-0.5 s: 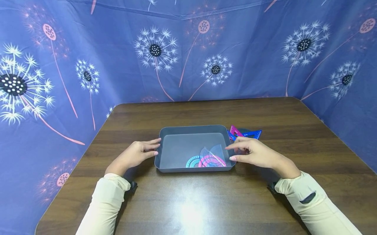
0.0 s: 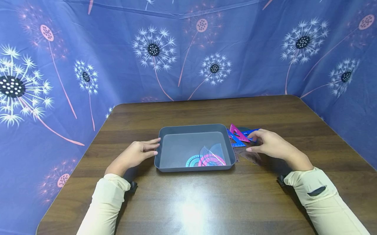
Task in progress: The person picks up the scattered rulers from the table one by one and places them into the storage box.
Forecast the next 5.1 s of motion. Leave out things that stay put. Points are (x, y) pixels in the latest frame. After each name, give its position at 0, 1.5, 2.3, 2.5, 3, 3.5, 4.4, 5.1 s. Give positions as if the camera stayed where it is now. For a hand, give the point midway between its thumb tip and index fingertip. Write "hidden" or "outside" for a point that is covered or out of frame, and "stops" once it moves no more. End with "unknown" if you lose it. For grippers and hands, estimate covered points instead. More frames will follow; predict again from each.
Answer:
clear protractor: (247, 156) (247, 155) (247, 155) (247, 155) (247, 155) (252, 155) (246, 137) (211, 150)
right hand: (251, 146) (253, 156) (251, 156) (251, 156) (251, 156) (254, 150) (250, 131) (218, 142)

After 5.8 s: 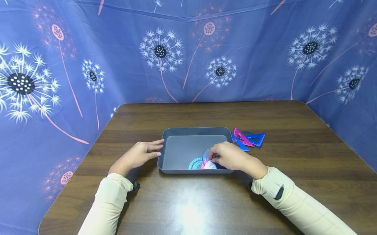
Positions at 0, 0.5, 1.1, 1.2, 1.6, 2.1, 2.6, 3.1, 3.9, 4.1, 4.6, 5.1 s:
right hand: (215, 162) (211, 167) (212, 167) (212, 167) (211, 167) (209, 167) (208, 166) (222, 144) (255, 131) (260, 135) (262, 141) (261, 142)

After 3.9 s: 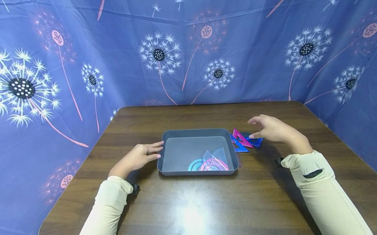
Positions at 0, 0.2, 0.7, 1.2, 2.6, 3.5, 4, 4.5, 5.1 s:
blue triangular ruler: (254, 141) (254, 141) (256, 139) (256, 140) (257, 139) (265, 138) (254, 123) (231, 130) (213, 156)
right hand: (254, 131) (258, 136) (261, 142) (259, 143) (264, 144) (274, 137) (265, 124) (243, 131) (224, 155)

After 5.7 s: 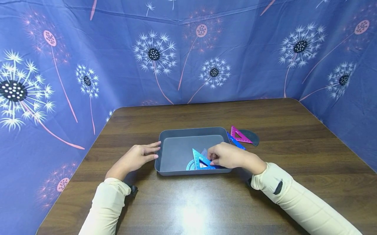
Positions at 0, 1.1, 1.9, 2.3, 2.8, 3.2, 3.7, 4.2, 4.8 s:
blue triangular ruler: (202, 162) (194, 164) stops
right hand: (214, 165) (208, 167) (207, 167) (207, 164) (224, 135) (239, 126) (248, 137) (249, 139) (250, 140)

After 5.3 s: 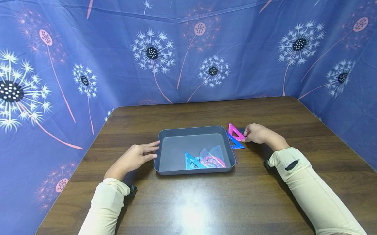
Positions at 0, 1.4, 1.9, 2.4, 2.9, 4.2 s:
pink triangular ruler: (235, 133) (239, 127) (244, 114) (230, 111) (208, 132) (194, 159)
right hand: (250, 140) (253, 133) (258, 120) (246, 119) (225, 136) (203, 158)

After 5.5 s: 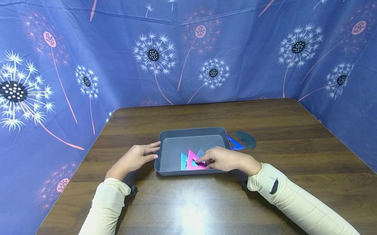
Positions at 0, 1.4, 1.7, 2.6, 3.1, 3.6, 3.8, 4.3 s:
right hand: (206, 167) (223, 140) (233, 132) (249, 137) stops

